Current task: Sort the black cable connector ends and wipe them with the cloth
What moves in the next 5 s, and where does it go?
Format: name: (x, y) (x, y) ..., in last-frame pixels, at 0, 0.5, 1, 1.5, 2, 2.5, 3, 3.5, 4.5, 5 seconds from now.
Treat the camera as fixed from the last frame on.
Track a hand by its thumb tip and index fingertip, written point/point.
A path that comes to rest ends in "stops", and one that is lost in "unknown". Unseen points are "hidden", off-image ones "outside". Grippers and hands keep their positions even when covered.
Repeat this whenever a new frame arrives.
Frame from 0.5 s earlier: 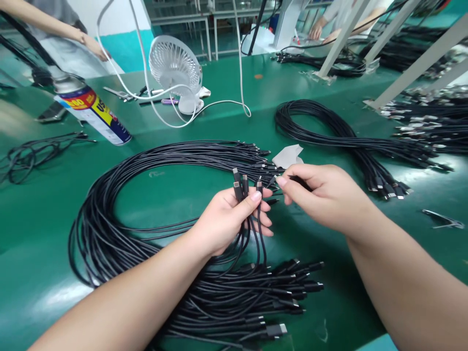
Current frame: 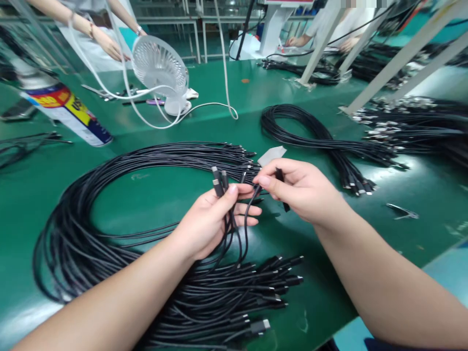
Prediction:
small bunch of black USB cables: (233, 213) (243, 219) (240, 216) (239, 215) (235, 215) (234, 212) (243, 216) (240, 214) (242, 211) (238, 215)
thin black pen-like tool: (282, 189) (291, 179) (289, 187) (283, 185) (293, 188) (293, 183) (287, 185) (300, 187) (284, 194) (287, 191)
left hand: (244, 186)/(252, 186) (266, 205)/(272, 210) (257, 207)/(261, 221) (265, 206)/(249, 211) (263, 203)/(258, 222) (261, 205)/(254, 223) (273, 225)/(254, 228) (273, 220)/(252, 219) (272, 210)/(270, 228) (257, 196)/(261, 203)
right hand: (255, 179)/(258, 186) (265, 172)/(261, 178) (263, 173)/(257, 179) (256, 183)/(268, 202) (277, 180)/(287, 190) (264, 175)/(262, 165) (258, 184)/(262, 194) (263, 178)/(273, 184) (248, 186)/(248, 183) (249, 190)/(252, 190)

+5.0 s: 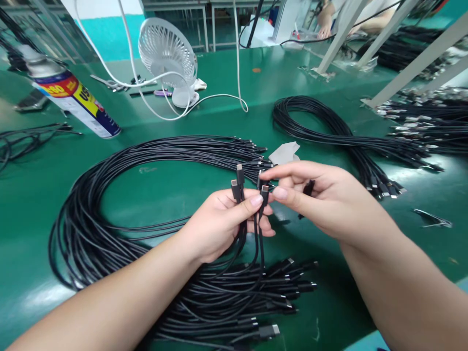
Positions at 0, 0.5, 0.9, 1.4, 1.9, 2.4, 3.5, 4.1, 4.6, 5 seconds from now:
small bunch of black USB cables: (249, 216) (249, 215) (250, 216) (240, 211) (238, 212) (238, 212) (239, 210) (241, 215) stops
thin black pen-like tool: (306, 193) hidden hidden hidden hidden hidden (318, 197) (288, 197) (293, 178) (290, 183)
left hand: (270, 197)/(273, 204) (268, 198)/(274, 198) (269, 201)/(271, 201) (277, 205)/(250, 202) (279, 210)/(249, 202) (277, 210)/(250, 202) (278, 209)/(250, 200) (278, 213)/(254, 205) (276, 217)/(254, 207) (275, 208)/(257, 202)
right hand: (263, 189)/(264, 190) (285, 193)/(272, 195) (285, 194)/(268, 192) (279, 198)/(265, 195) (270, 196)/(261, 193) (271, 198)/(262, 194) (272, 196)/(262, 193) (262, 199)/(256, 195) (275, 177)/(278, 189) (272, 183)/(273, 190)

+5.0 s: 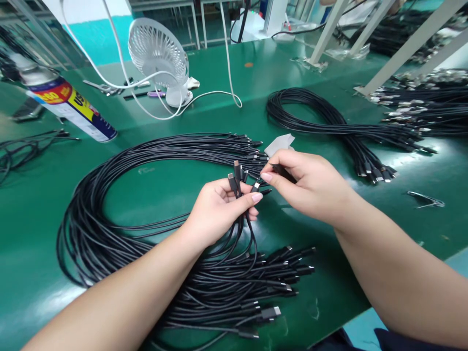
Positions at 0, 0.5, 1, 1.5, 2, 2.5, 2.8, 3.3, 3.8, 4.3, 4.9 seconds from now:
thin black pen-like tool: (284, 173) (273, 184) (272, 184) (284, 172) (310, 189) (312, 190) (315, 190) (310, 189) (297, 186) (284, 182) (296, 169)
left hand: (270, 198)/(254, 194) (259, 182)/(260, 183) (259, 184)/(266, 179) (264, 189)/(252, 185) (270, 193)/(247, 190) (270, 198)/(247, 191) (270, 198)/(247, 191) (270, 194)/(247, 191) (263, 185)/(260, 184) (262, 186)/(262, 188) (255, 179)/(260, 181)
right hand: (267, 174)/(268, 181) (260, 191)/(266, 202) (258, 190)/(262, 201) (279, 174)/(270, 178) (268, 189)/(255, 184) (269, 189)/(256, 184) (271, 189)/(256, 182) (270, 189)/(256, 190) (263, 187)/(250, 183) (259, 185)/(255, 189) (265, 168)/(273, 175)

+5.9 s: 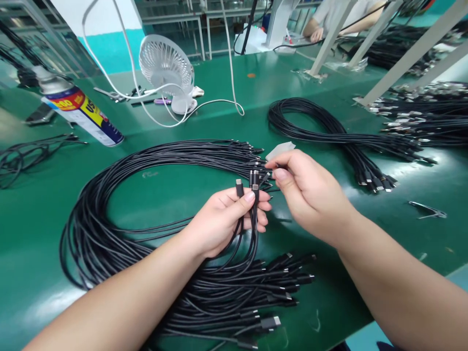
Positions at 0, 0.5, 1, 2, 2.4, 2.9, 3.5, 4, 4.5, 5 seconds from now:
small bunch of black USB cables: (249, 214) (250, 213) (239, 207) (249, 212) (255, 212) (254, 210) (250, 212) (263, 220) (255, 229) (255, 220)
thin black pen-like tool: (272, 172) hidden hidden (285, 176) (295, 180) (293, 185) (284, 179) (297, 159) (280, 188) (295, 185)
light grey cloth: (280, 151) (280, 151) (280, 151) (280, 151) (280, 151) (280, 151) (280, 151) (281, 156) (253, 186) (265, 181)
left hand: (264, 193)/(268, 199) (267, 196)/(268, 206) (268, 198)/(249, 199) (248, 180)/(266, 187) (253, 189)/(271, 199) (269, 203)/(267, 206) (268, 196)/(263, 200) (272, 200)/(271, 213) (273, 204)/(264, 221) (266, 193)/(258, 212)
right hand: (275, 170)/(264, 169) (280, 190)/(263, 192) (272, 192)/(260, 194) (263, 177)/(267, 189) (270, 182)/(273, 193) (268, 188)/(270, 198) (259, 179)/(259, 185) (285, 161)/(287, 160) (255, 201)/(255, 201) (269, 191)/(268, 180)

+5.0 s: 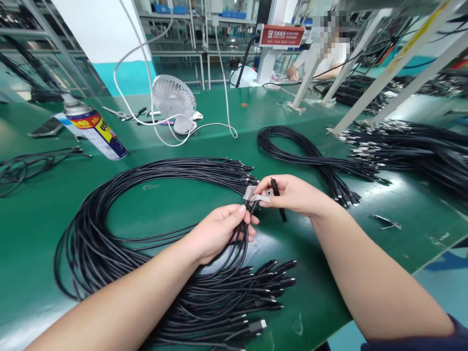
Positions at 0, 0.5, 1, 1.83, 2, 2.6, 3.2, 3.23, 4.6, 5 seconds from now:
small bunch of black USB cables: (245, 228) (244, 227) (243, 226) (241, 238) (241, 238) (240, 234) (242, 224) (242, 224) (237, 238) (237, 237)
thin black pen-like tool: (279, 199) (265, 201) (264, 203) (271, 202) (273, 203) (265, 204) (279, 195) (280, 195) (277, 198) (270, 201)
light grey cloth: (254, 195) (239, 195) (241, 202) (249, 210) (248, 208) (244, 202) (254, 196) (254, 198) (251, 213) (249, 211)
right hand: (257, 204)/(257, 195) (239, 208)/(230, 209) (242, 204)/(230, 204) (249, 204)/(244, 201) (244, 211)/(249, 213) (247, 196)/(254, 207) (259, 191)/(257, 200) (259, 192)/(257, 201) (250, 202)/(250, 198) (249, 194)/(257, 209)

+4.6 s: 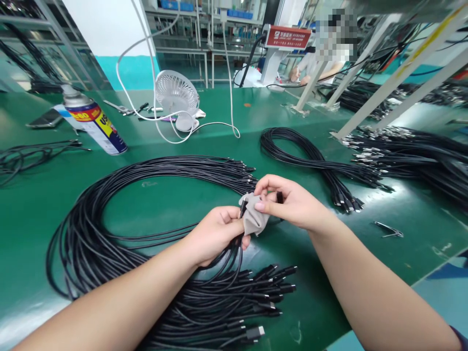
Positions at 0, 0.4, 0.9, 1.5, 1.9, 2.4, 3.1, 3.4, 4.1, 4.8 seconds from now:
small bunch of black USB cables: (238, 240) (237, 238) (239, 234) (238, 234) (243, 226) (244, 224) (238, 225) (236, 225) (232, 217) (236, 222)
thin black pen-like tool: (280, 200) (273, 202) (275, 195) (273, 211) (296, 187) (278, 204) (275, 200) (275, 205) (273, 202) hidden
light grey cloth: (253, 214) (251, 212) (253, 200) (253, 206) (277, 179) (256, 201) (258, 200) (256, 199) (255, 194) (254, 192)
left hand: (262, 222)/(252, 231) (263, 219)/(257, 227) (260, 215)/(254, 226) (260, 214)/(253, 227) (256, 211)/(250, 226) (264, 221)/(254, 224) (260, 216)/(252, 216) (257, 212)/(255, 216) (251, 205)/(250, 210) (255, 207)/(250, 218)
right hand: (252, 203)/(252, 199) (251, 194)/(258, 211) (256, 186)/(261, 201) (248, 197)/(257, 207) (283, 168)/(281, 179) (250, 201)/(257, 204) (252, 195)/(258, 205) (251, 202)/(256, 203) (251, 190)/(254, 192) (255, 193)/(264, 197)

